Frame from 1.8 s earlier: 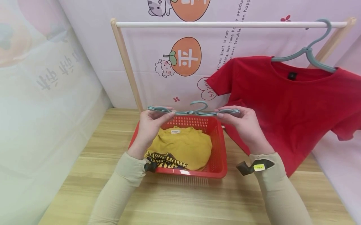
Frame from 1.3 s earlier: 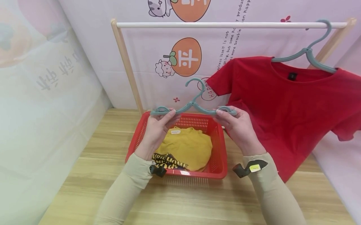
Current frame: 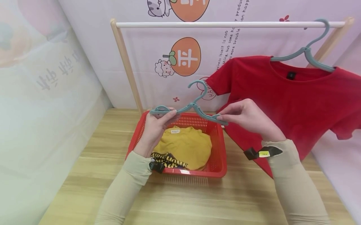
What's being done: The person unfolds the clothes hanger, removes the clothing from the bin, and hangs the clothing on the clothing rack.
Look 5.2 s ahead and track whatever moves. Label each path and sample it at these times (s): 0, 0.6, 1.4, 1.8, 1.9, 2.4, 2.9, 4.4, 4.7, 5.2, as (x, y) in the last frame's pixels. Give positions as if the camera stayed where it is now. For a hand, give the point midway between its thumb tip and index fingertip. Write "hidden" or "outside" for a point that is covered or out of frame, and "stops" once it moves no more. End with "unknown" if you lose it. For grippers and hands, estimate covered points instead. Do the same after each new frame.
teal folding clothes hanger: (192, 104) (192, 103) (187, 103) (184, 102) (184, 102) (184, 101) (187, 105) (171, 94) stops
left hand: (179, 111) (178, 110) (173, 109) (170, 109) (170, 109) (170, 108) (172, 109) (158, 102) (160, 103) (161, 104)
right hand: (222, 117) (225, 112) (227, 110) (228, 111) (228, 111) (231, 111) (236, 105) (233, 109) (224, 109) (220, 111)

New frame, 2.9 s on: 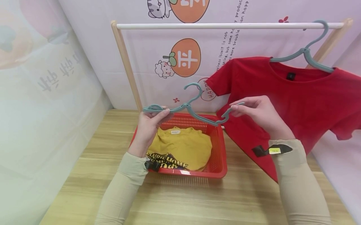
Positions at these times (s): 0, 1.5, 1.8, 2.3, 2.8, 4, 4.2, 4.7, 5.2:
teal folding clothes hanger: (187, 106) (171, 94) (173, 96) (173, 96) (178, 95) (187, 94) (186, 98) (196, 86) (202, 81)
left hand: (172, 109) (158, 103) (160, 103) (161, 104) (158, 105) (142, 95) (139, 92) (134, 93) (136, 98)
right hand: (235, 105) (233, 109) (224, 109) (220, 111) (224, 111) (233, 111) (233, 113) (240, 107) (245, 104)

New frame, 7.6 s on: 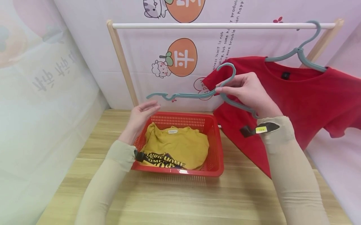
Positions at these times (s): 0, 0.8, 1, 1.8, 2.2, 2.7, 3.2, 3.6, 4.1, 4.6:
teal folding clothes hanger: (217, 91) (215, 93) (215, 94) (215, 96) (214, 97) (215, 98) (228, 96) (233, 102) (231, 99) (220, 101)
yellow printed T-shirt: (175, 148) (175, 148) (175, 148) (175, 148) (175, 148) (175, 148) (170, 140) (168, 136) stops
left hand: (161, 105) (160, 120) (158, 124) (165, 125) (167, 133) (166, 127) (156, 104) (157, 93) (163, 86) (176, 87)
right hand: (222, 86) (219, 90) (219, 90) (219, 94) (218, 94) (220, 96) (233, 93) (238, 98) (236, 96) (226, 96)

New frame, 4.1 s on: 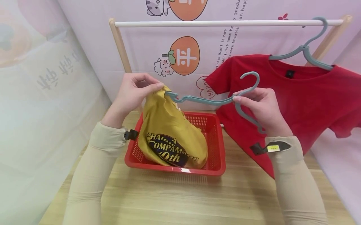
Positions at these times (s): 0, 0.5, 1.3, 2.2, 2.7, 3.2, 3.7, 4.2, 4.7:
teal folding clothes hanger: (234, 98) (222, 100) (234, 96) (210, 97) (206, 95) (195, 83) (191, 82) (188, 85) (169, 84)
yellow printed T-shirt: (169, 134) (171, 133) (169, 134) (174, 131) (175, 131) (172, 129) (169, 129) (171, 130) (178, 129)
left hand: (165, 85) (178, 86) (171, 94) (198, 98) (204, 99) (191, 91) (187, 90) (185, 92) (168, 94)
right hand: (239, 95) (228, 95) (239, 92) (216, 93) (213, 90) (220, 90) (201, 111) (203, 113) (233, 102)

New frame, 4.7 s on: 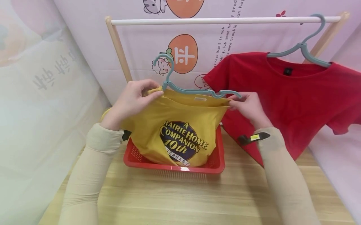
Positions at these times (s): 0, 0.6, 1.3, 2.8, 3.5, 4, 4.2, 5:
teal folding clothes hanger: (167, 83) (162, 86) (163, 86) (189, 79) (223, 63) (215, 66) (208, 69) (178, 51)
yellow printed T-shirt: (177, 128) (176, 128) (172, 130) (179, 126) (192, 115) (192, 119) (188, 122) (179, 114)
left hand: (166, 93) (160, 93) (161, 93) (167, 87) (130, 91) (142, 83) (159, 88) (133, 79)
right hand: (231, 100) (236, 94) (225, 94) (206, 91) (237, 80) (231, 81) (225, 83) (271, 91)

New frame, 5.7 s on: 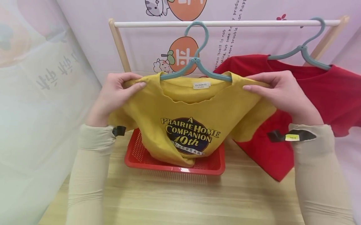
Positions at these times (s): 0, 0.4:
teal folding clothes hanger: (196, 60) (202, 54)
left hand: (148, 82) (156, 74)

